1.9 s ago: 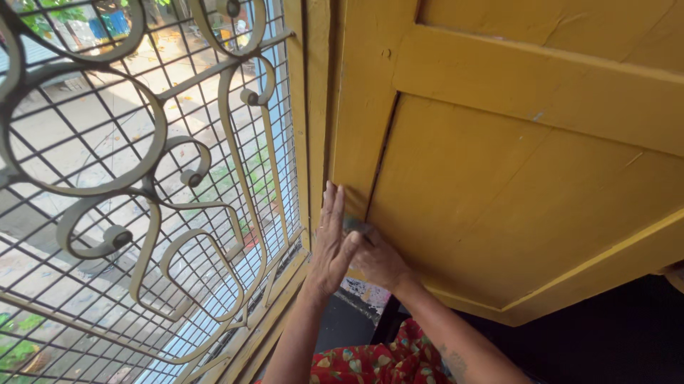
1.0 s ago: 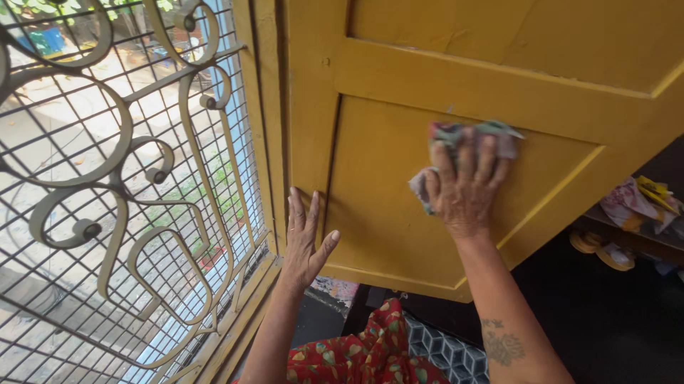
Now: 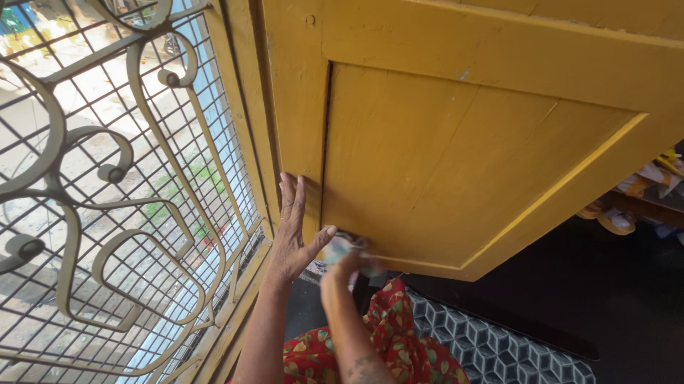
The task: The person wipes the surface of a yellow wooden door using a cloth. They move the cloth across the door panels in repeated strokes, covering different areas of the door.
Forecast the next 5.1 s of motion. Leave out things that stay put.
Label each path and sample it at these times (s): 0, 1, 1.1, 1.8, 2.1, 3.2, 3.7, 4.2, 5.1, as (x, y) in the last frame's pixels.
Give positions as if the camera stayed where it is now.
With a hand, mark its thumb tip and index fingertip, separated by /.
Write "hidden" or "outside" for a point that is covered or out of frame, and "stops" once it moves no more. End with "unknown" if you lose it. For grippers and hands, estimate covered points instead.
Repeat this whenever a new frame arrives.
multicolored cleaning cloth: (344, 252) (508, 208) (536, 190) outside (651, 7) outside outside outside (289, 49)
left hand: (337, 229)/(300, 176) (336, 234)/(301, 178) (336, 233)/(301, 178) (327, 240)/(292, 182) (316, 251)/(287, 196) (312, 247)/(298, 212) (321, 249)/(311, 221) (325, 257)/(315, 226) (250, 239)/(259, 220)
right hand: (358, 238)/(370, 240) (528, 195)/(571, 209) (552, 176)/(609, 182) (623, 74)/outside (536, 24)/outside outside outside outside (255, 95)/(243, 53)

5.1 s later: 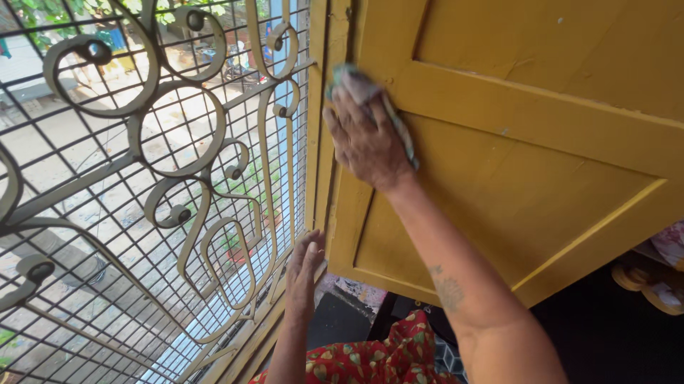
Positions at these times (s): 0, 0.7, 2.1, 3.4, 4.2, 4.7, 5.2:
multicolored cleaning cloth: (366, 98) (335, 237) (529, 224) (357, 240) (550, 168) (438, 135) (568, 207)
left hand: (312, 246)/(317, 232) (307, 243)/(313, 231) (333, 252)/(338, 244) (322, 246)/(334, 237) (323, 251)/(332, 243) (316, 253)/(327, 244) (323, 257)/(331, 251)
right hand: (334, 130)/(331, 99) (323, 257)/(321, 240) (487, 228)/(519, 213) (373, 231)/(367, 227) (495, 191)/(546, 156) (415, 171)/(420, 133) (540, 216)/(560, 192)

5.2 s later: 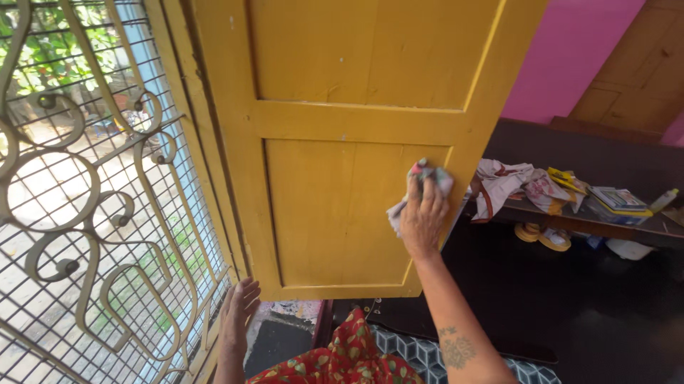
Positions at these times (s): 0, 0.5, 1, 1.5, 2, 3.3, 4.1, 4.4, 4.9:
multicolored cleaning cloth: (423, 190) (447, 166) (446, 201) (405, 283) (330, 289) (286, 308) (299, 287) (293, 294) (297, 314)
left hand: (237, 286)/(248, 280) (249, 293)/(260, 289) (260, 290)/(269, 288) (266, 285)/(274, 283) (256, 286)/(269, 281) (263, 293)/(266, 291) (255, 291)/(256, 291) (269, 292)/(269, 295) (291, 301)/(295, 295)
right hand: (409, 202)/(413, 180) (441, 174)/(442, 156) (428, 208)/(450, 195) (402, 277)/(427, 283) (341, 280)/(340, 282) (302, 277)/(290, 280) (329, 259)/(325, 258) (314, 275)/(315, 274) (300, 307)/(300, 284)

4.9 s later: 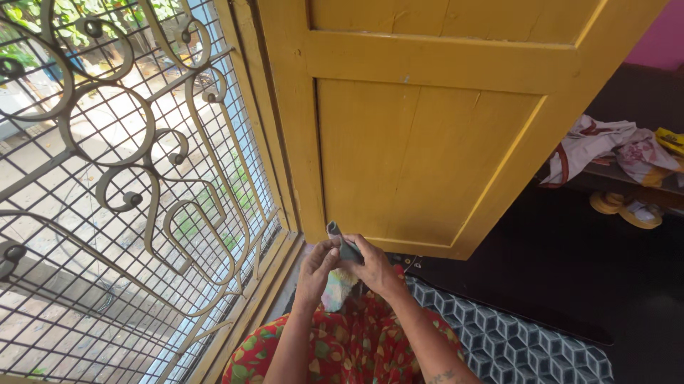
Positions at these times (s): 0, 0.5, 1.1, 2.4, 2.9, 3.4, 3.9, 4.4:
multicolored cleaning cloth: (340, 265) (360, 267) (357, 285) (339, 3) outside (562, 101) (491, 222) outside
left hand: (335, 252)/(339, 245) (358, 280)/(354, 260) (348, 279)/(354, 277) (331, 264)/(332, 255) (336, 267)/(336, 256) (341, 273)/(340, 261) stops
right hand: (343, 258)/(345, 237) (386, 245)/(379, 225) (353, 296)/(353, 253) (312, 60)/(308, 11) outside (515, 115)/(561, 92) (471, 223)/(504, 220) outside

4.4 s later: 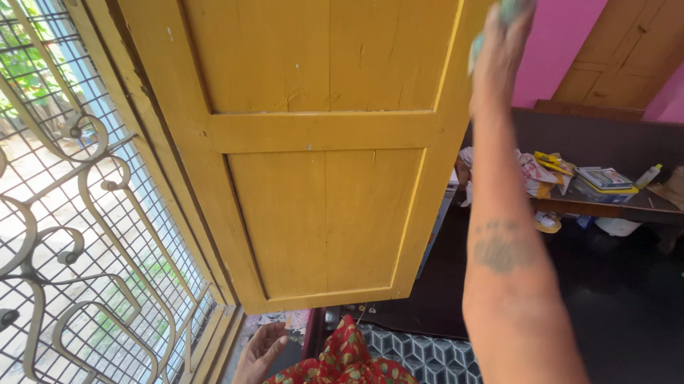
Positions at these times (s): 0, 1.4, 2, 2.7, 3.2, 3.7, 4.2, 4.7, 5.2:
multicolored cleaning cloth: (498, 23) (444, 149) (366, 107) (332, 197) (301, 282) (299, 275) (295, 96) (414, 58) outside
left hand: (283, 338)/(281, 326) (280, 334)/(278, 324) (269, 326)/(267, 313) (306, 303)/(307, 285) (299, 309)/(291, 289) (289, 281)/(289, 273) (297, 110)/(276, 109) (455, 110)/(446, 54) (273, 6)/outside
right hand: (495, 26)/(517, 8) (410, 162)/(442, 142) (333, 139)/(336, 104) (334, 223)/(316, 204) (305, 296)/(305, 287) (432, 155)/(460, 135) (445, 155)/(451, 144) (446, 157)/(449, 149) (443, 157)/(440, 157)

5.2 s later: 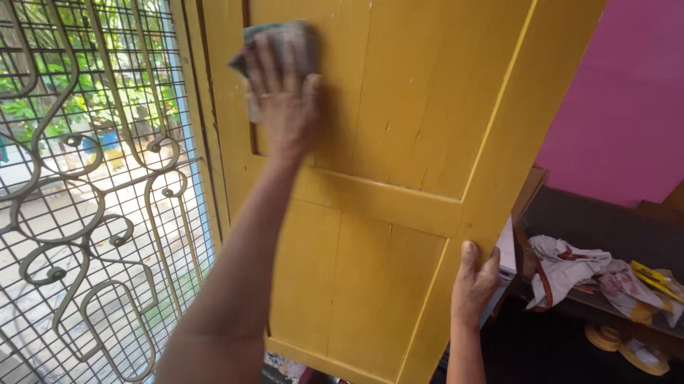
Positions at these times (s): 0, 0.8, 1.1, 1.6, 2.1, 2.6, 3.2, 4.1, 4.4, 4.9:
multicolored cleaning cloth: (276, 55) (414, 2) (359, 11) (306, 44) (263, 71) (227, 94) (347, 138) (294, 182) (245, 201) (244, 268)
left hand: (323, 78)/(295, 36) (470, 13)/outside outside unknown
right hand: (469, 243)/(473, 242) (470, 245)/(473, 242) (468, 245)/(469, 248) (469, 245)/(474, 247) (467, 249)/(476, 246) (469, 245)/(474, 247) (472, 245)/(478, 239) (473, 246)/(471, 242) (470, 250)/(471, 245) (472, 253)/(465, 266)

